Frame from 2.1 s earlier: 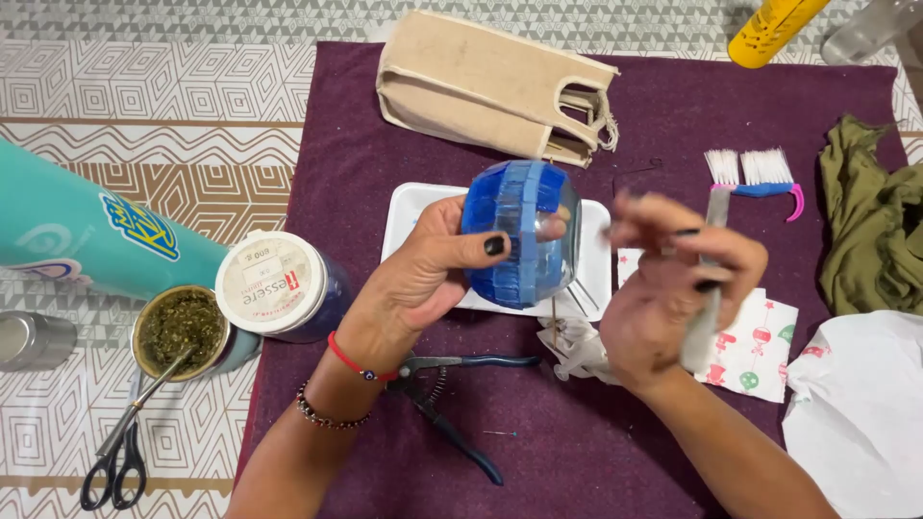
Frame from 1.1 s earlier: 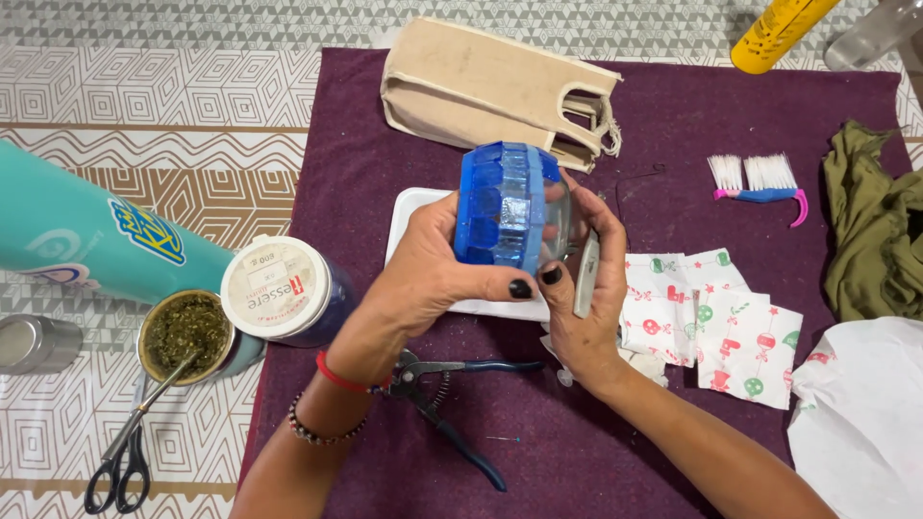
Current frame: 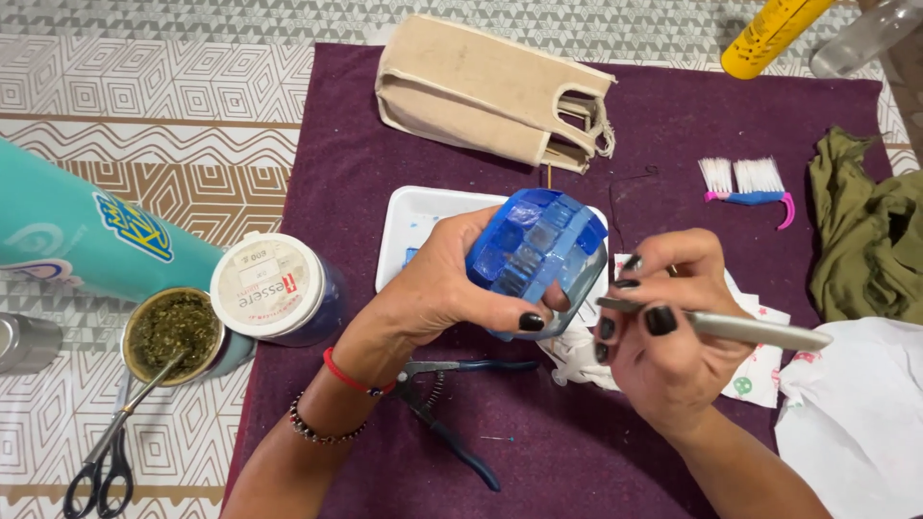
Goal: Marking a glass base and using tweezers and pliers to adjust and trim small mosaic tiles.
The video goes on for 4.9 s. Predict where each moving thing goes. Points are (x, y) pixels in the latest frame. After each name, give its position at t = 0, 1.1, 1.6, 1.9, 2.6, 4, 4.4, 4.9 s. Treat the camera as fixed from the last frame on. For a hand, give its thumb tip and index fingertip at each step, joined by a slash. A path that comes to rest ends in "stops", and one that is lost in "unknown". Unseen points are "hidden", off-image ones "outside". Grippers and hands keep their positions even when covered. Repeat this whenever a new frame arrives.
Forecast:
flat metal scalpel-like tool: (710, 323) (690, 293) (688, 273) stops
left hand: (541, 320)/(564, 236) (549, 318)/(577, 250) (560, 318)/(583, 256) stops
right hand: (657, 303)/(626, 298) (661, 286)/(701, 265) (650, 273)/(680, 248) (646, 266)/(672, 249) (629, 266)/(654, 260) (634, 263)/(662, 258) (635, 265)/(661, 261) (631, 265)/(659, 266)

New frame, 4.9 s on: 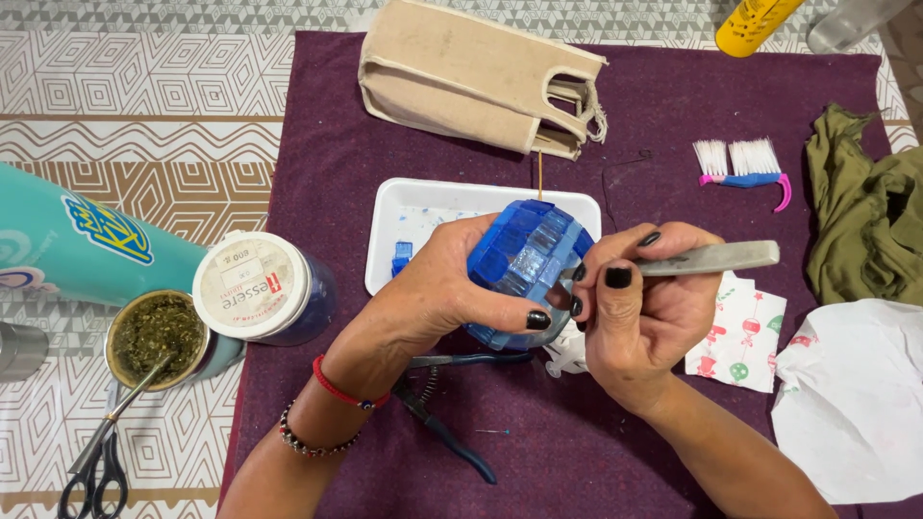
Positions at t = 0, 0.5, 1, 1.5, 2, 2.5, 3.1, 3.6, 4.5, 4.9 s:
flat metal scalpel-like tool: (672, 265) (669, 268) (660, 274) (705, 302) (687, 302) (679, 290) (669, 283) (663, 286) (658, 292) (655, 294)
left hand: (548, 320)/(569, 253) (548, 322)/(567, 253) (542, 316)/(562, 251) (535, 312)/(562, 239) (540, 315)/(559, 234) (545, 317)/(564, 238) (545, 311)/(560, 238) (544, 313)/(557, 241) stops
right hand: (620, 260)/(649, 260) (615, 263)/(646, 261) (607, 273)/(635, 270) (686, 295)/(650, 276) (666, 296)/(638, 284) (645, 281)/(623, 274) (637, 276)/(612, 271) (627, 281)/(603, 274) (618, 292)/(595, 286) (615, 293)/(596, 288)

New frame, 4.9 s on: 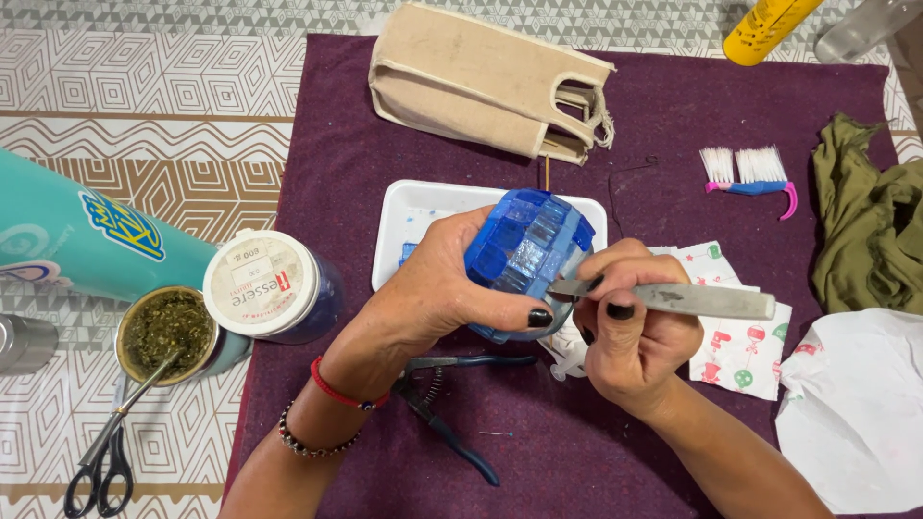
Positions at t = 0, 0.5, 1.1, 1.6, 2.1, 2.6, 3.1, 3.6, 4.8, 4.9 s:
flat metal scalpel-like tool: (663, 297) (671, 290) (671, 283) (671, 281) (681, 276) (671, 273) (665, 281) (661, 287) (668, 274) (667, 271)
right hand: (624, 295)/(604, 291) (632, 283)/(609, 282) (632, 276)/(611, 276) (630, 273)/(613, 273) (646, 270)/(629, 270) (632, 268)/(613, 270) (627, 278)/(602, 279) (620, 282)/(596, 283) (629, 272)/(609, 269) (627, 270)/(611, 269)

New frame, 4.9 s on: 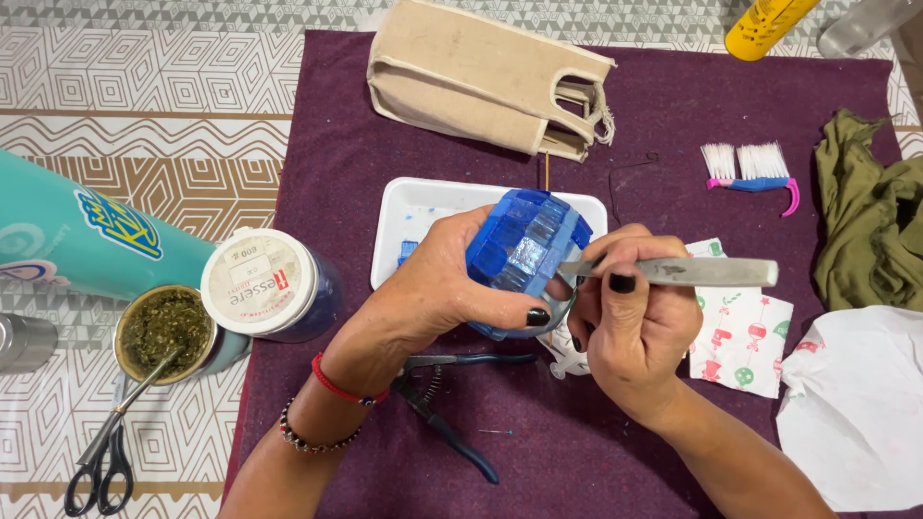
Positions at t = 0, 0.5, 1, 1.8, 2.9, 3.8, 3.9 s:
right hand: (628, 268)/(611, 267) (626, 258)/(613, 261) (625, 266)/(609, 267) (622, 277)/(600, 277) (634, 264)/(615, 266) (618, 277)/(595, 281) (621, 280)/(598, 283)

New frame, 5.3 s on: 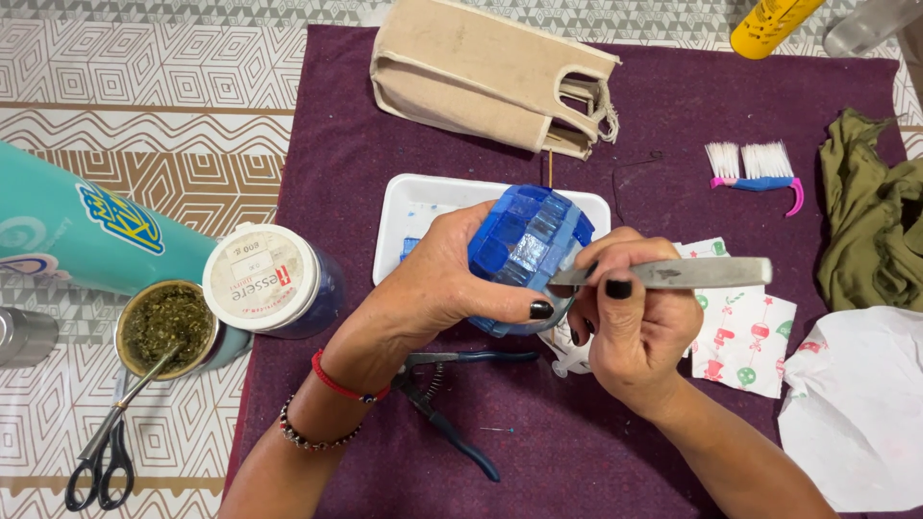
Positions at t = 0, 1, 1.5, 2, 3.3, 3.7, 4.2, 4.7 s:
flat metal scalpel-like tool: (662, 274) (676, 259) (675, 266) (670, 269) (666, 276) (684, 270) (680, 268) (673, 271)
right hand: (622, 273)/(597, 274) (637, 252)/(623, 256) (633, 259)/(615, 261) (628, 262)/(609, 267) (626, 274)/(605, 279) (653, 265)/(624, 265) (640, 263)/(615, 262) (632, 265)/(612, 267)

